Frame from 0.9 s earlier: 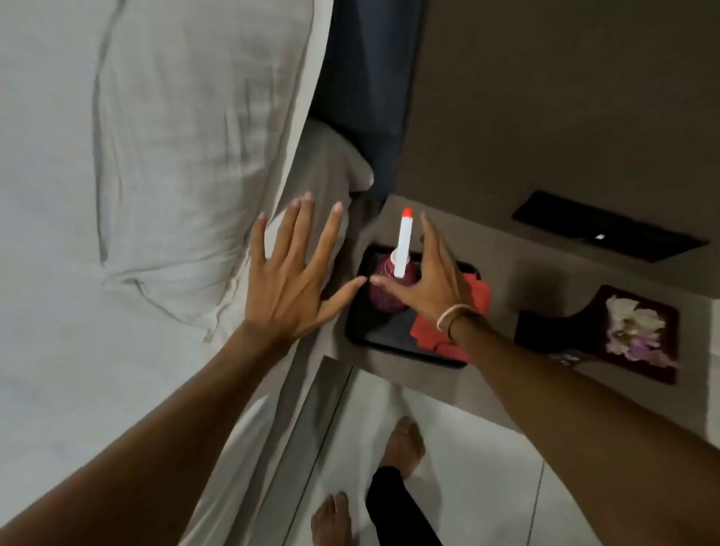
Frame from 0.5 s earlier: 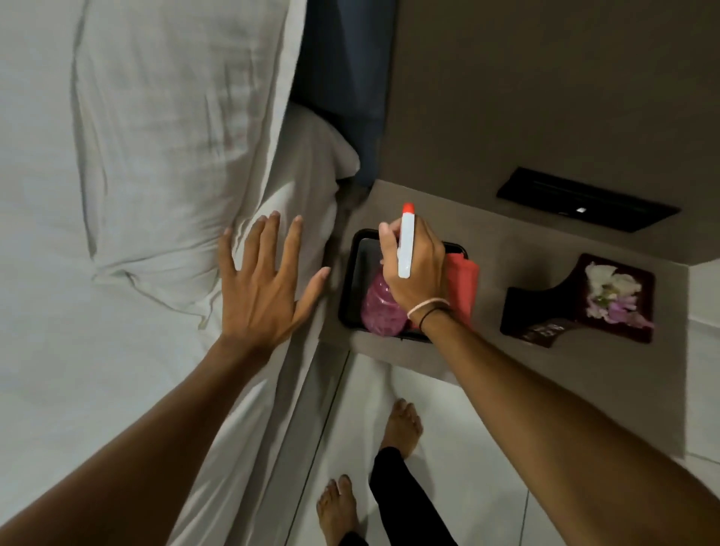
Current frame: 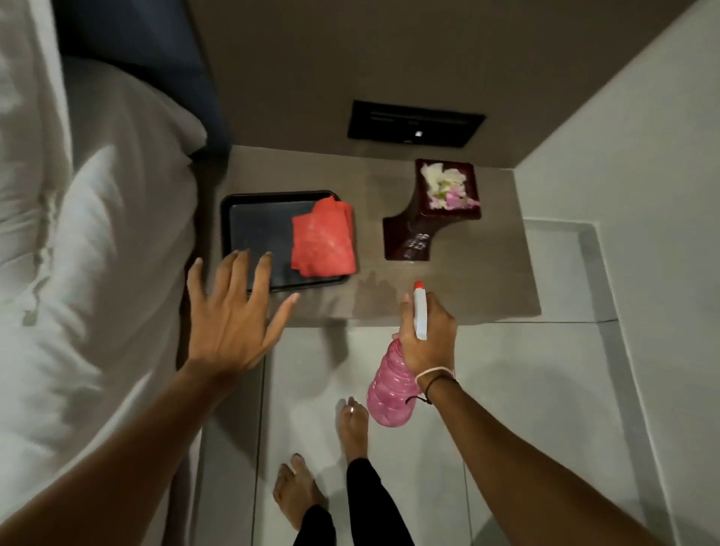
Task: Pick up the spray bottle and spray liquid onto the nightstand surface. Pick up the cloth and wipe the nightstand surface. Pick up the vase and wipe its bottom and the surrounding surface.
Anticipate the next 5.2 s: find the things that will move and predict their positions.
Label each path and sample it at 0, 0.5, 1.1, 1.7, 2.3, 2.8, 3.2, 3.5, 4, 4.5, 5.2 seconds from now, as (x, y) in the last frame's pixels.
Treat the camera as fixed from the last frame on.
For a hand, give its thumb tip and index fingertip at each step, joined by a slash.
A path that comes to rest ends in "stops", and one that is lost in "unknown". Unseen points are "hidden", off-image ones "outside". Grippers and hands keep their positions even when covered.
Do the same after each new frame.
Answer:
pink spray bottle: (397, 374) (389, 349) (261, 253) (241, 206) stops
red cloth: (324, 239) (324, 239) (324, 239) (324, 239) (326, 221) (355, 260) (405, 314) (423, 320) (494, 228) (422, 261) (415, 254)
dark red vase with flowers: (429, 211) (429, 211) (429, 211) (429, 211) (429, 211) (429, 211) (429, 211) (429, 211) (427, 195) (427, 190) (429, 185)
left hand: (286, 293)/(254, 258) (274, 286)/(241, 250) (189, 275)/(138, 216) (227, 271)/(187, 238) (319, 241)/(296, 218) (340, 258)/(341, 245) (433, 214)/(418, 196) (474, 226)/(483, 174) (468, 173)/(472, 144) (467, 165)/(476, 135) (468, 162)/(478, 131)
right hand: (409, 292)/(409, 307) (401, 276)/(404, 289) (234, 186)/(262, 189) (261, 226)/(282, 185) (351, 266)/(343, 237) (373, 257)/(354, 263) (406, 312)/(398, 308) (419, 323)/(418, 313) (465, 243)/(502, 223) (403, 280)/(407, 250) (395, 278)/(402, 245)

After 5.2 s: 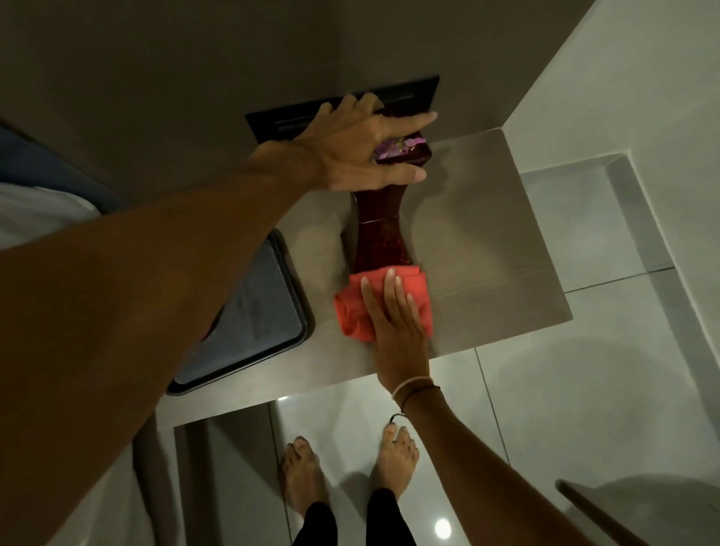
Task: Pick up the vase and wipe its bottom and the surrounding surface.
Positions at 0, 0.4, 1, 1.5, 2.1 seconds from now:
red cloth: (382, 302) (391, 229) (373, 251) (414, 271) (367, 312)
dark red vase with flowers: (382, 200) (384, 192) (379, 189) (380, 206) (385, 216)
left hand: (418, 173)/(427, 115) (418, 172)/(425, 111) (417, 161)/(418, 103) (418, 172)/(424, 111) (424, 201)/(434, 129)
right hand: (371, 324)/(370, 283) (388, 252)/(425, 214) (292, 464)/(300, 449) (405, 298)/(436, 266) (356, 333)/(353, 290)

